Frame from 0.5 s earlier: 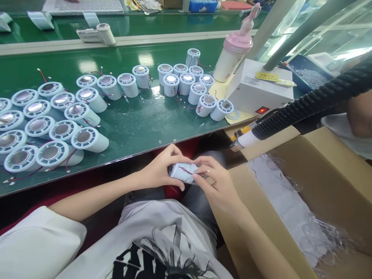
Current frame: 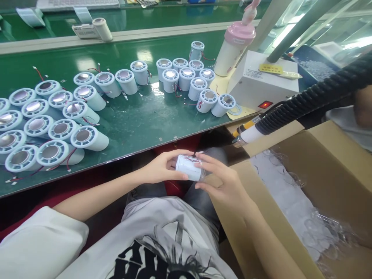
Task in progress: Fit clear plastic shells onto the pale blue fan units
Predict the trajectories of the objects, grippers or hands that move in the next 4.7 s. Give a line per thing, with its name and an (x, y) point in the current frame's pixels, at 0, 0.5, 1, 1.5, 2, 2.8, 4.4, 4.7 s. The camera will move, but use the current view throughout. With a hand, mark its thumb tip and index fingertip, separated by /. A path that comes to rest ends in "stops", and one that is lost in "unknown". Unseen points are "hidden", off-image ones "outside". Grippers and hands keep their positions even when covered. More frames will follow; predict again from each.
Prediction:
pale blue fan unit: (188, 167) (189, 175) (190, 177) (190, 178) (191, 181) (192, 180) hidden hidden
clear plastic shell: (196, 170) (197, 176) (197, 179) (198, 179) (199, 183) (199, 181) hidden hidden
left hand: (189, 179)/(194, 155) (183, 195)/(201, 159) (181, 197)/(200, 161) (181, 195)/(201, 163) (181, 197)/(202, 168) (183, 200)/(199, 158) (169, 75)/(169, 67) (162, 93)/(172, 86)
right hand: (197, 182)/(195, 166) (198, 191)/(202, 170) (202, 183)/(202, 168) (206, 168)/(202, 172) (203, 162)/(189, 185) (200, 197)/(200, 166) unknown

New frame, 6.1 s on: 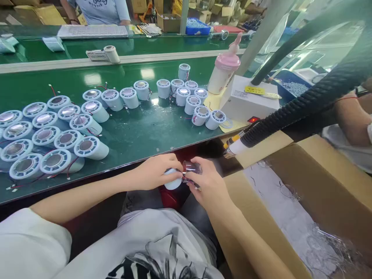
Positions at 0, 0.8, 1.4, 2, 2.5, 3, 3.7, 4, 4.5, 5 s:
pale blue fan unit: (173, 179) (180, 179) (181, 179) (182, 183) (182, 183) (187, 176) (218, 159) (214, 160) (212, 170) (210, 174)
clear plastic shell: (192, 172) (191, 181) (189, 181) (190, 185) (190, 186) (194, 179) (220, 166) (217, 167) (219, 176) (219, 182)
left hand: (182, 175)/(182, 177) (178, 195)/(188, 171) (178, 195)/(189, 164) (174, 202)/(191, 168) (173, 202)/(190, 168) (179, 193)/(192, 157) (216, 167)/(222, 151) (210, 167)/(215, 150) (205, 182)/(215, 165) (200, 184)/(207, 186)
right hand: (191, 180)/(183, 175) (195, 177)/(196, 185) (191, 196)/(192, 176) (194, 193)/(194, 176) (198, 176)/(194, 178) (199, 166)/(186, 178) (224, 158)/(212, 160) (220, 160)/(207, 161) (227, 164)/(214, 174) (223, 167)/(211, 183)

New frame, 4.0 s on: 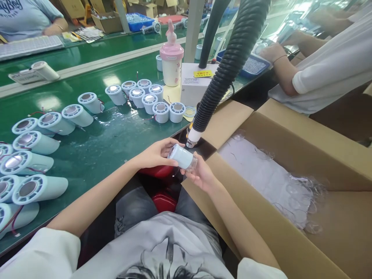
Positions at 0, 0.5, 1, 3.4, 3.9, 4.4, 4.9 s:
pale blue fan unit: (181, 157) (179, 168) (177, 173) hidden hidden hidden hidden
clear plastic shell: (188, 161) (192, 170) (191, 176) hidden hidden hidden hidden
pale blue fan unit: (161, 112) (161, 112) (161, 112) (161, 112) (153, 120) (143, 171) (156, 200)
clear plastic shell: hidden hidden hidden hidden hidden (195, 185) (176, 182)
left hand: (178, 165)/(181, 146) (176, 182)/(179, 163) (169, 188)/(174, 187) (130, 98)/(137, 90) (144, 123)/(158, 121) (142, 156)/(141, 168) (164, 196)/(169, 191)
right hand: (192, 152)/(179, 159) (197, 155)/(186, 169) (194, 160)/(183, 180) (240, 141)/(246, 145) unknown

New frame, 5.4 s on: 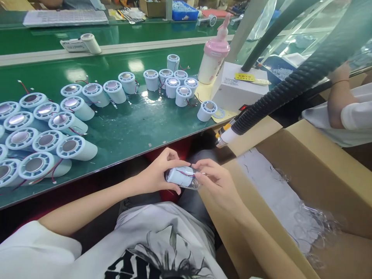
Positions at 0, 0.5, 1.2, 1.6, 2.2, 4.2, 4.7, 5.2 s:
pale blue fan unit: (180, 176) (183, 174) (186, 181) (186, 182) (187, 182) hidden hidden hidden
left hand: (182, 195)/(189, 166) (182, 184)/(188, 162) (179, 198)/(194, 165) stops
right hand: (197, 172)/(196, 184) (192, 189)/(190, 172) (197, 192)/(195, 173) (198, 182)/(196, 173) (201, 177)/(197, 175) (305, 196)/(309, 196) unknown

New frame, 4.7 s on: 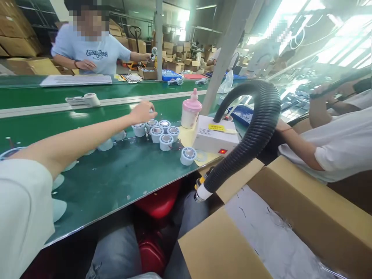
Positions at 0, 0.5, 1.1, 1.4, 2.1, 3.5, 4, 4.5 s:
pale blue fan unit: (166, 142) (165, 149) (155, 248) (157, 238) (162, 246) (167, 259) (168, 262) (168, 265)
clear plastic shell: hidden hidden (178, 254) (189, 251) (171, 259) (174, 265) (174, 269) (175, 272)
left hand: (161, 115)/(158, 114) (166, 156)/(168, 148) (162, 247)/(168, 246) (163, 228)/(168, 229) outside/(174, 234) outside/(175, 236) outside/(174, 239) outside/(174, 249)

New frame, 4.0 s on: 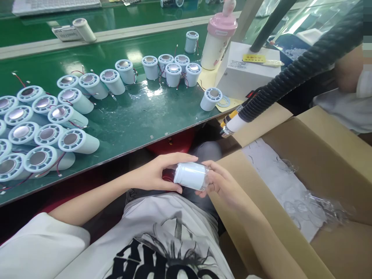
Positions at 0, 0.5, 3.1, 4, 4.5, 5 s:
pale blue fan unit: (211, 98) (211, 98) hidden (185, 167) (185, 169) (185, 173)
clear plastic shell: hidden hidden (249, 174) (195, 167) (192, 171) (193, 174)
right hand: (204, 170)/(200, 170) (203, 161)/(196, 188) (261, 176)/(243, 166) (203, 159)/(203, 172) (196, 183)/(195, 164) (198, 177)/(196, 164)

